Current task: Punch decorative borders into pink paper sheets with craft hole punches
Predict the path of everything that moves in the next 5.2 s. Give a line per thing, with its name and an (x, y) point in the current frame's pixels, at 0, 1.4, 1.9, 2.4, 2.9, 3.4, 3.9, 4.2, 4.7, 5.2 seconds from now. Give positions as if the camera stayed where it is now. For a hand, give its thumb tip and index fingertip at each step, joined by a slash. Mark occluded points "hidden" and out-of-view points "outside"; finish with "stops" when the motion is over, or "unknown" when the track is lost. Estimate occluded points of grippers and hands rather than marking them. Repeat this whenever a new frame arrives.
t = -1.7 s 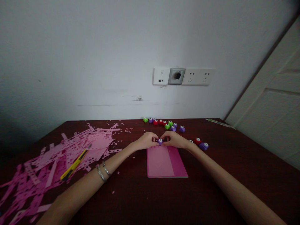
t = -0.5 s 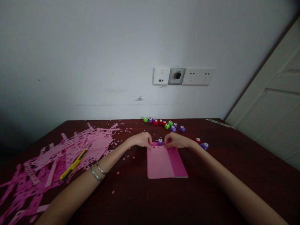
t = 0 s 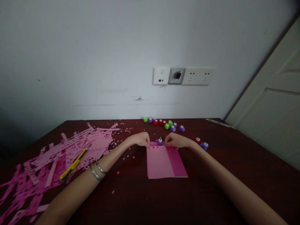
light pink paper sheet: (160, 162) (158, 157) stops
left hand: (150, 148)/(149, 149) (149, 144)/(148, 145) (149, 144)/(147, 145) (149, 143)/(147, 144) (152, 138)/(149, 139) (159, 144)/(154, 151) (159, 138)/(154, 146) (160, 137)/(156, 146) (159, 141)/(154, 148) (156, 145)/(154, 150)
right hand: (167, 145)/(167, 148) (166, 142)/(166, 145) (166, 141)/(166, 144) (165, 141)/(165, 144) (163, 136)/(168, 140) (160, 136)/(164, 142) (162, 134)/(165, 140) (160, 136)/(164, 145) (165, 144)/(160, 143) (166, 147)/(160, 147)

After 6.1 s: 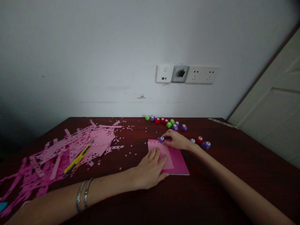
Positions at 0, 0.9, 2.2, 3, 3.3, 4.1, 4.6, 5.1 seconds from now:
purple craft punch: (162, 139) (183, 139) (190, 136) stops
green craft punch: (148, 117) (148, 117) (147, 118) (152, 118) (158, 123) (161, 128) (164, 138) (164, 140)
left hand: (169, 174)/(166, 157) (172, 178)/(169, 160) (147, 120)/(145, 122) (153, 120)/(151, 121) (158, 127)/(158, 127) (160, 130)/(161, 124) (162, 140)/(162, 139) (161, 151)/(158, 143)
right hand: (164, 142)/(161, 138) (185, 141)/(184, 138) (165, 135)/(164, 137) (165, 128)/(162, 126) (163, 128)/(160, 125) (162, 131)/(160, 129) (166, 141)/(164, 140) (166, 142)/(163, 140)

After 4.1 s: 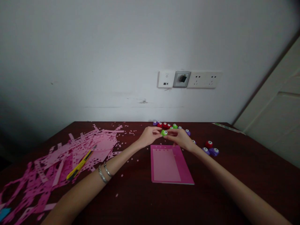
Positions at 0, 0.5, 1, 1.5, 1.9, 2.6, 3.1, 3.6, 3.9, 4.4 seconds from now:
green craft punch: (164, 133) (167, 144) stops
left hand: (163, 135)/(164, 130) (164, 146)/(165, 144) (164, 157)/(160, 149) (163, 157)/(159, 150) (162, 156)/(159, 152) (158, 150)/(158, 151) (157, 148)/(158, 151) stops
right hand: (165, 137)/(163, 134) (169, 147)/(167, 145) (169, 148)/(166, 145) (174, 148)/(173, 149) (174, 150)/(172, 151) (172, 147)/(172, 149) (171, 149)/(177, 155) (170, 150)/(178, 157) (173, 154)/(181, 159) (174, 160)/(174, 162)

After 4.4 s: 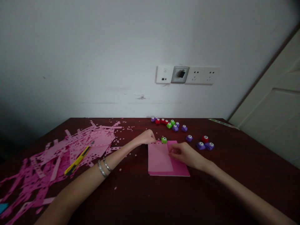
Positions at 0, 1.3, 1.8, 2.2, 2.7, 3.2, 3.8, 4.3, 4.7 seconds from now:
left hand: (155, 142)/(155, 144) (158, 137)/(162, 134) (155, 138)/(164, 137) stops
right hand: (171, 154)/(171, 156) (171, 177)/(165, 166) stops

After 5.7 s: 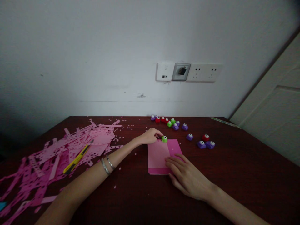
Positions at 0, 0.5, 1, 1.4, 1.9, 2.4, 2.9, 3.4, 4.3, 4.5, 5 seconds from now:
left hand: (155, 138)/(165, 137) (154, 137)/(165, 137) (153, 133)/(162, 131) (162, 143)/(158, 142) (161, 156)/(157, 148) (163, 137)/(157, 140) (165, 136)/(160, 142) (161, 142)/(160, 146) (165, 134)/(160, 143) (165, 140)/(159, 137) (171, 175)/(165, 152)
right hand: (171, 174)/(164, 166) (171, 174)/(163, 165) (174, 171)/(165, 162) (174, 137)/(171, 137) (166, 133)/(165, 138) (166, 132)/(169, 138) (163, 135)/(172, 147) (165, 137)/(171, 145) (164, 135)/(172, 144) (166, 135)/(170, 137) (166, 141)/(162, 138)

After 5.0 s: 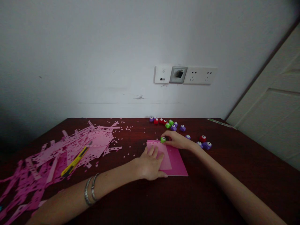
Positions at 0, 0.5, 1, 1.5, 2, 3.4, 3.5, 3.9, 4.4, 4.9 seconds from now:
green craft punch: (163, 140) (175, 139) (186, 138) hidden hidden hidden hidden hidden hidden (188, 138)
lavender craft punch: (174, 128) (174, 128) (174, 128) (173, 128) (173, 127) (163, 132) (163, 132) (161, 130) (165, 132) (163, 139)
left hand: (169, 176)/(163, 153) (170, 177)/(164, 154) (171, 178)/(165, 156) (166, 159)/(165, 148) (149, 130)/(153, 131) (162, 134)/(163, 132) (162, 134)/(163, 132) (162, 134)/(163, 132) (157, 132)/(158, 131) (166, 187)/(168, 162)
right hand: (165, 142)/(161, 139) (176, 141)/(174, 138) (187, 141)/(184, 139) (176, 132)/(175, 131) (174, 131)/(175, 132) (166, 134)/(163, 133) (165, 134)/(162, 134) (163, 133)/(162, 132) (166, 135)/(165, 131) (165, 141)/(163, 138)

